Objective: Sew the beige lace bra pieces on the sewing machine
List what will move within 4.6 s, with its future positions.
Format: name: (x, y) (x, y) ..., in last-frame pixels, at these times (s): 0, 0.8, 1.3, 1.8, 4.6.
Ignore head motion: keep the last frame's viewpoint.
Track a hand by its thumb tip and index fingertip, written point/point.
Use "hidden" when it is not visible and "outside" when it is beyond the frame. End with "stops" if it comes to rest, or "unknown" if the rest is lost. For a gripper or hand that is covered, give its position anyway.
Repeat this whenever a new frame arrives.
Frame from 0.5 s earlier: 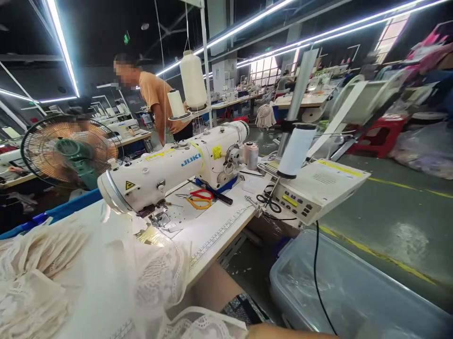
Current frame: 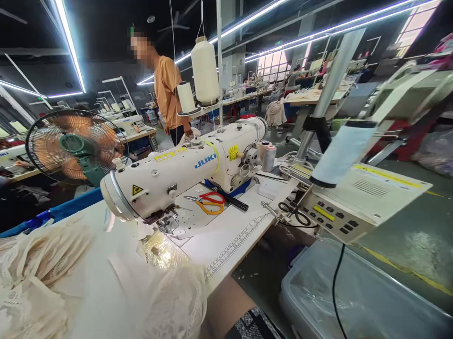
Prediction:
beige lace bra: hidden (182, 317) (181, 315) outside (208, 321)

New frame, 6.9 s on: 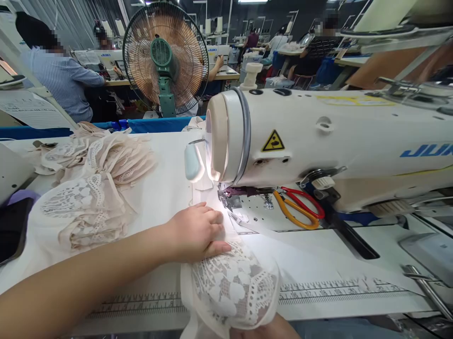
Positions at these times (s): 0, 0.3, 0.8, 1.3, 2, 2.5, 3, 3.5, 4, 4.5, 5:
beige lace bra: (226, 278) (218, 264) (209, 257) (204, 255) (197, 258) (197, 276) (191, 255) (186, 241) (184, 231) (178, 233) (204, 238)
left hand: (229, 251)/(222, 235) (229, 235)/(219, 231) (230, 232)/(216, 231) (228, 234)/(222, 217) (211, 243)/(216, 217) (224, 258)/(224, 246) (222, 240)/(228, 239) (215, 219)/(223, 222) (211, 200)/(216, 201) (206, 228)/(208, 226) (203, 207)/(204, 203)

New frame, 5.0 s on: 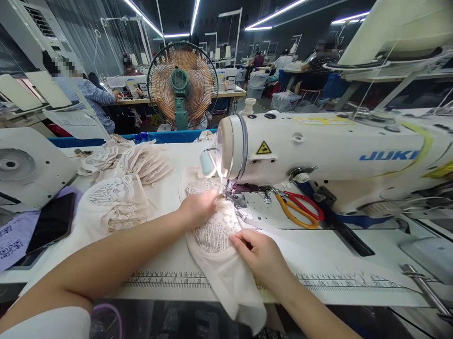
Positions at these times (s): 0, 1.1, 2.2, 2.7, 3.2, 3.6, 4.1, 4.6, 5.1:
beige lace bra: (214, 231) (218, 231) (211, 220) (208, 209) (213, 210) (211, 204) (209, 199) (206, 193) (199, 180)
left hand: (214, 205)/(215, 203) (214, 213)/(223, 205) (209, 236)/(211, 202) (204, 213)/(209, 188) unknown
right hand: (231, 236)/(229, 250) (235, 231)/(231, 215) (248, 239)/(233, 222) (252, 246)/(228, 207) (267, 258)/(240, 237) (270, 268)/(250, 262) (268, 251)/(246, 245) (260, 245)/(236, 229) (260, 244)/(232, 217)

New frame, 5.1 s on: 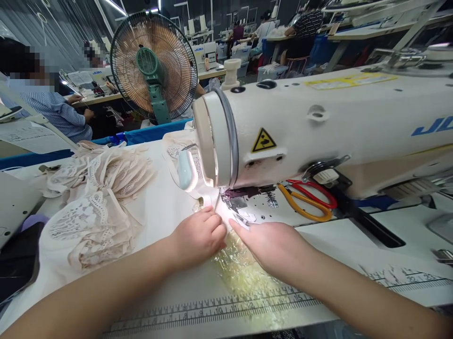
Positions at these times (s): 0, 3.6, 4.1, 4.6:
beige lace bra: (190, 179) (196, 165) stops
beige lace bra: (81, 231) hidden (224, 314) outside

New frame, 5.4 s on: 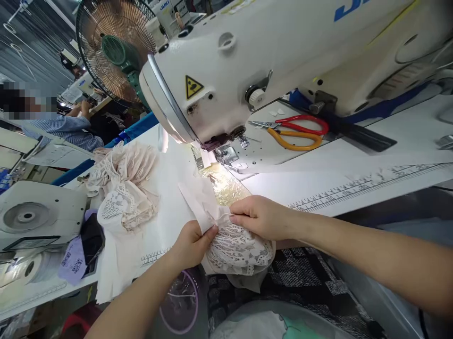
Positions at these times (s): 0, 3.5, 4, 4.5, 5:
beige lace bra: (234, 240) (254, 223) (245, 213) (218, 206) (210, 206)
left hand: (220, 227)/(226, 233) (218, 174)/(214, 158) (212, 163)/(210, 156) (224, 178)/(222, 185) (229, 185)/(226, 172)

